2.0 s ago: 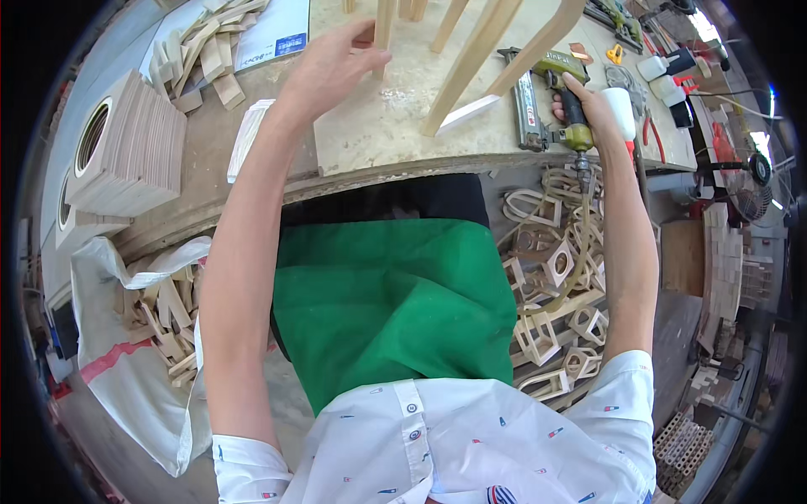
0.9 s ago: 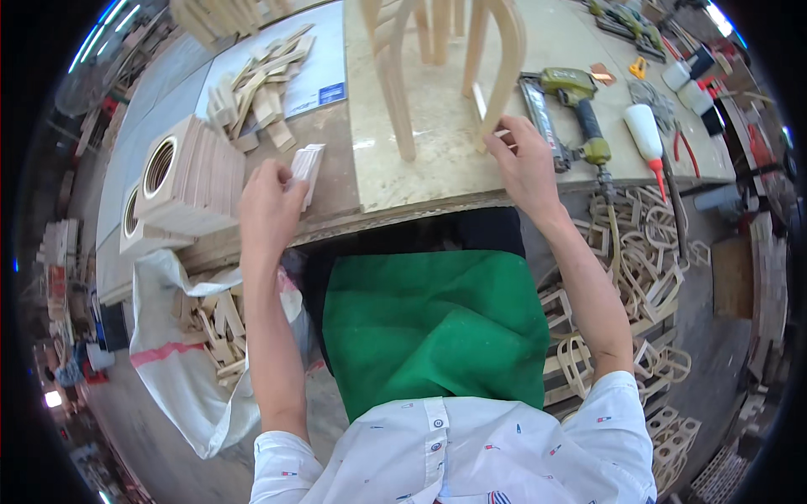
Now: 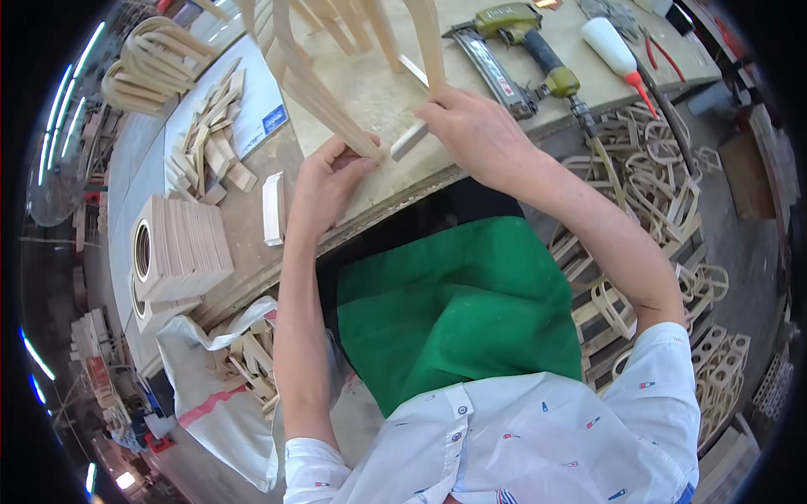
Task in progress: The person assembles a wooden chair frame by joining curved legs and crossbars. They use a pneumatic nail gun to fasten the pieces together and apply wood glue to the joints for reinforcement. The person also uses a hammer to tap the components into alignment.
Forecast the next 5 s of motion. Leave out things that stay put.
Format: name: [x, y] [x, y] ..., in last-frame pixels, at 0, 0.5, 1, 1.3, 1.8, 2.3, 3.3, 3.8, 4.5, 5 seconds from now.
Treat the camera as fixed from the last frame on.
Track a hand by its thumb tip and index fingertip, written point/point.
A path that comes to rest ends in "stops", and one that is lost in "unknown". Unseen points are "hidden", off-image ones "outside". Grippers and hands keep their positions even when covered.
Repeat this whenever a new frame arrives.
arched wooden frame: [353, 50] [345, 46] [344, 46] [341, 44] [338, 47] [348, 39] [342, 51] [340, 52] [336, 55] [339, 36]
green pneumatic nail gun: [514, 48] [514, 48] [514, 48] [514, 48] [514, 48] [520, 52] [475, 217] [471, 217] [471, 219] [512, 188]
short wooden crossbar: [411, 137] [413, 141] [412, 140] [411, 142] [411, 142] [423, 129] stops
left hand: [372, 162]/[376, 139] [388, 166]/[390, 144] [398, 170]/[400, 135] [399, 166]/[406, 137] [398, 167]/[404, 147] [397, 169]/[404, 143] [397, 167]/[404, 140] [397, 164]/[395, 154] [394, 170]/[406, 137] [389, 126]/[406, 80]
right hand: [442, 126]/[428, 112] [438, 133]/[433, 124] [429, 131]/[426, 124] [432, 131]/[422, 122] [436, 132]/[425, 126] [523, 37]/[540, 36] [486, 212]/[470, 202] [483, 211]/[470, 207] [480, 213]/[470, 210] [526, 185]/[510, 177]

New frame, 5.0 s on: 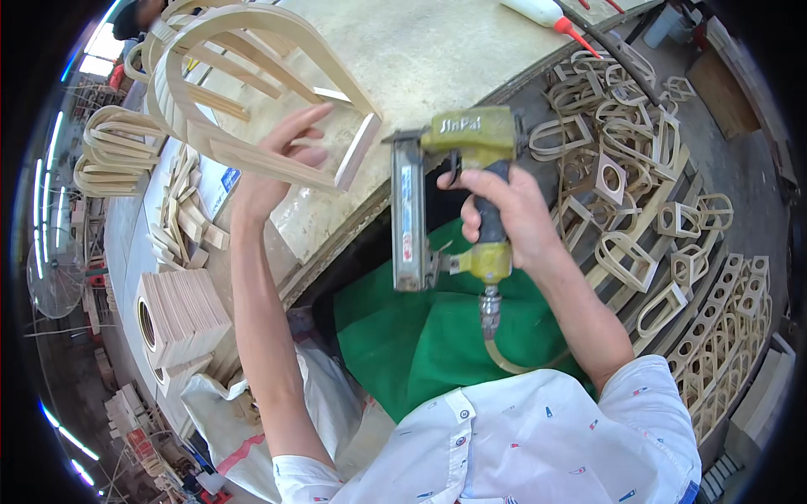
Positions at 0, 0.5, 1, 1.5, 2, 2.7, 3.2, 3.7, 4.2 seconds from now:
arched wooden frame: [252, 91] [248, 94] [249, 95] [287, 105] [287, 109] [279, 113] [280, 112] [267, 99] [284, 87]
green pneumatic nail gun: [456, 183] [453, 152] [458, 151] [502, 71] [458, 145] [456, 147] [455, 147] [457, 33] [453, 34]
left hand: [326, 158]/[330, 108] [358, 144]/[360, 105] [360, 141]/[360, 105] [370, 138]/[373, 99] [370, 138]/[370, 97] [368, 138]/[367, 97] [368, 136]/[369, 99] [346, 135]/[341, 98] [257, 191]/[244, 171]
right hand: [468, 175]/[453, 172] [455, 134]/[445, 137] [460, 132]/[447, 135] [501, 99]/[481, 79] [469, 163]/[434, 136] [465, 164]/[432, 138] [464, 167]/[432, 143] [443, 31]/[469, 30] [452, 17]/[464, 31]

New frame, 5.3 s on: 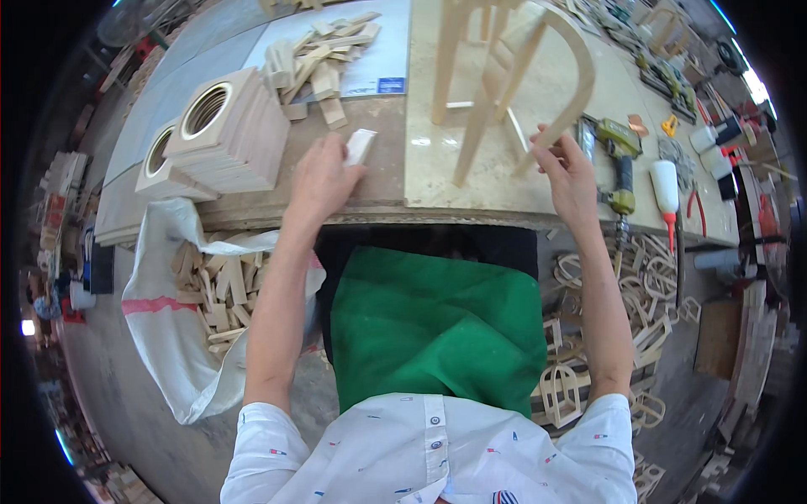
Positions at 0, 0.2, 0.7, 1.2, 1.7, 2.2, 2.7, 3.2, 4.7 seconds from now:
arched wooden frame: [504, 76] [497, 87] [491, 95] [483, 70] [481, 60] [473, 61] [475, 60] [475, 63] [473, 77]
green pneumatic nail gun: [612, 157] [612, 157] [612, 157] [612, 157] [612, 157] [612, 157] [612, 157] [612, 157] [560, 251]
short wooden crossbar: [358, 149] [355, 151] [501, 192] [513, 181] [507, 179] [505, 179] [505, 179] [505, 179] [514, 173]
left hand: [351, 166]/[339, 153] [349, 173]/[334, 163] [433, 179]/[439, 145] [472, 188]/[480, 173] [476, 193]/[492, 168] [475, 191]/[489, 171] [477, 191]/[479, 181] [475, 190]/[476, 181] [475, 187]/[482, 169]
right hand: [538, 150]/[541, 132] [538, 197]/[548, 178] [510, 199]/[509, 186] [516, 181]/[518, 178] [506, 177]/[508, 167] [508, 175]/[507, 168] [503, 174]/[504, 165] [502, 177]/[507, 167] [591, 246]/[572, 238]

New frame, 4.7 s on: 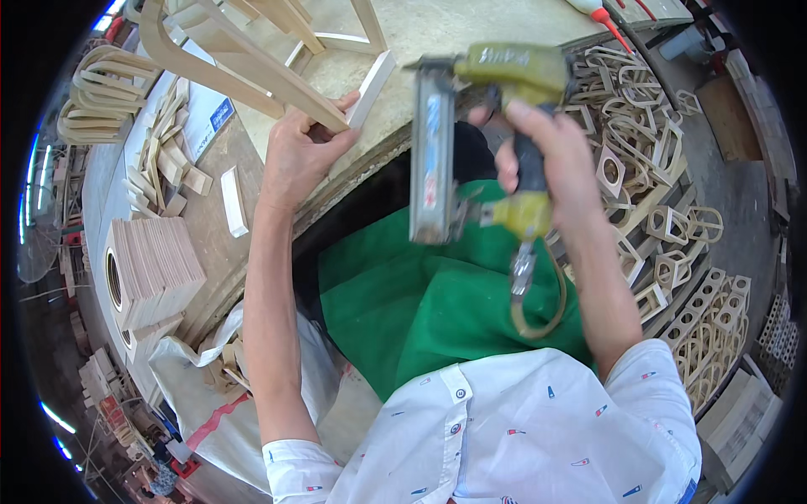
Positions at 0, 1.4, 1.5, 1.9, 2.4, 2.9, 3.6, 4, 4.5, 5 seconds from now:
arched wooden frame: [265, 44] [265, 39] [265, 41] [263, 44] [260, 16] [260, 13] [257, 19] [268, 28] [264, 25] [260, 23]
green pneumatic nail gun: [485, 132] [443, 176] [443, 177] [441, 176] [446, 168] [485, 97] [488, 91] [557, 30] [482, 84] [485, 85]
short wooden crossbar: [345, 42] [342, 41] [343, 41] [343, 43] [341, 39] [325, 36] [325, 37] hidden hidden hidden
left hand: [353, 134]/[348, 110] [347, 137]/[351, 103] [346, 138]/[351, 101] [346, 141]/[354, 101] [344, 143]/[345, 100] [365, 87]/[358, 45] [366, 86]/[357, 51] [376, 81]/[367, 45] unknown
right hand: [516, 104]/[490, 107] [456, 160]/[436, 156] [457, 161]/[435, 156] [454, 163]/[439, 159] [454, 158]/[433, 153] [488, 87]/[465, 88] [491, 79]/[470, 78] [539, 67]/[528, 47] [485, 104]/[455, 74] [481, 105]/[456, 76]

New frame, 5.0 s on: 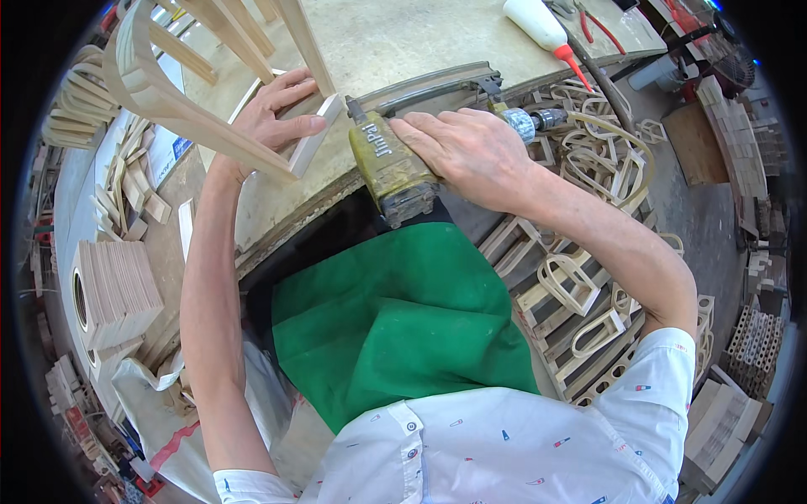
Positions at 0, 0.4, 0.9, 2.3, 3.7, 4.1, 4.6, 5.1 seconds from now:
green pneumatic nail gun: [422, 136] [418, 141] [414, 142] [439, 33] [429, 42] stops
short wooden crossbar: hidden hidden hidden [295, 80] [240, 103] [240, 103] [256, 92] [258, 91]
short wooden crossbar: [315, 135] [314, 135] [313, 136] [317, 134] [304, 93] [304, 93] [309, 71] [312, 72]
short wooden crossbar: [187, 229] [187, 229] [187, 229] hidden [202, 233] [291, 234] [313, 136] [309, 147]
right hand: [423, 152]/[399, 122] [419, 161]/[393, 129] [419, 161]/[393, 129] outside/[442, 14] [364, 149]/[356, 123] [314, 219]/[296, 202] [338, 131]/[331, 114] [326, 146]/[324, 133]

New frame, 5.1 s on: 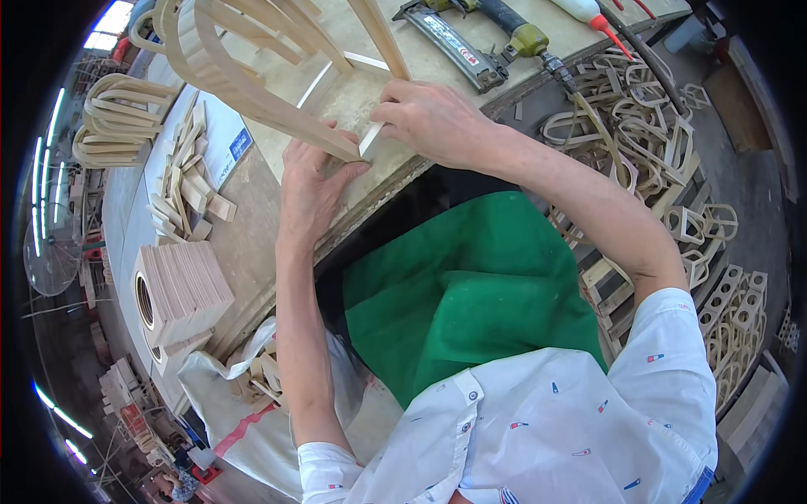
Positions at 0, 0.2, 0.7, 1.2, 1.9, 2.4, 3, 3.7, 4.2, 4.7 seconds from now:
arched wooden frame: [284, 57] [282, 58] [280, 61] [280, 70] [285, 71] [292, 78] [289, 76] [290, 80] [285, 45] [287, 49]
green pneumatic nail gun: [479, 25] [479, 25] [479, 25] [479, 25] [481, 160] [442, 207] [442, 207] [444, 207] [474, 182] [503, 142]
short wooden crossbar: [373, 135] [373, 136] [373, 139] [384, 124] [385, 120] [386, 116] [385, 117] [386, 119] stops
left hand: [365, 167]/[353, 144] [365, 167]/[355, 140] [368, 169]/[368, 133] [366, 173]/[363, 140] [368, 166]/[366, 137] [366, 163]/[367, 133] [364, 163]/[367, 128] [363, 165]/[369, 133] [346, 126]/[353, 73] [392, 115]/[397, 74]
right hand: [390, 132]/[386, 120] [387, 132]/[383, 119] [386, 135]/[380, 118] [479, 0]/outside [503, 139]/[486, 143] [457, 196]/[446, 189] [456, 198]/[444, 191] [455, 199]/[445, 191] [487, 170]/[475, 165] [517, 132]/[501, 127]

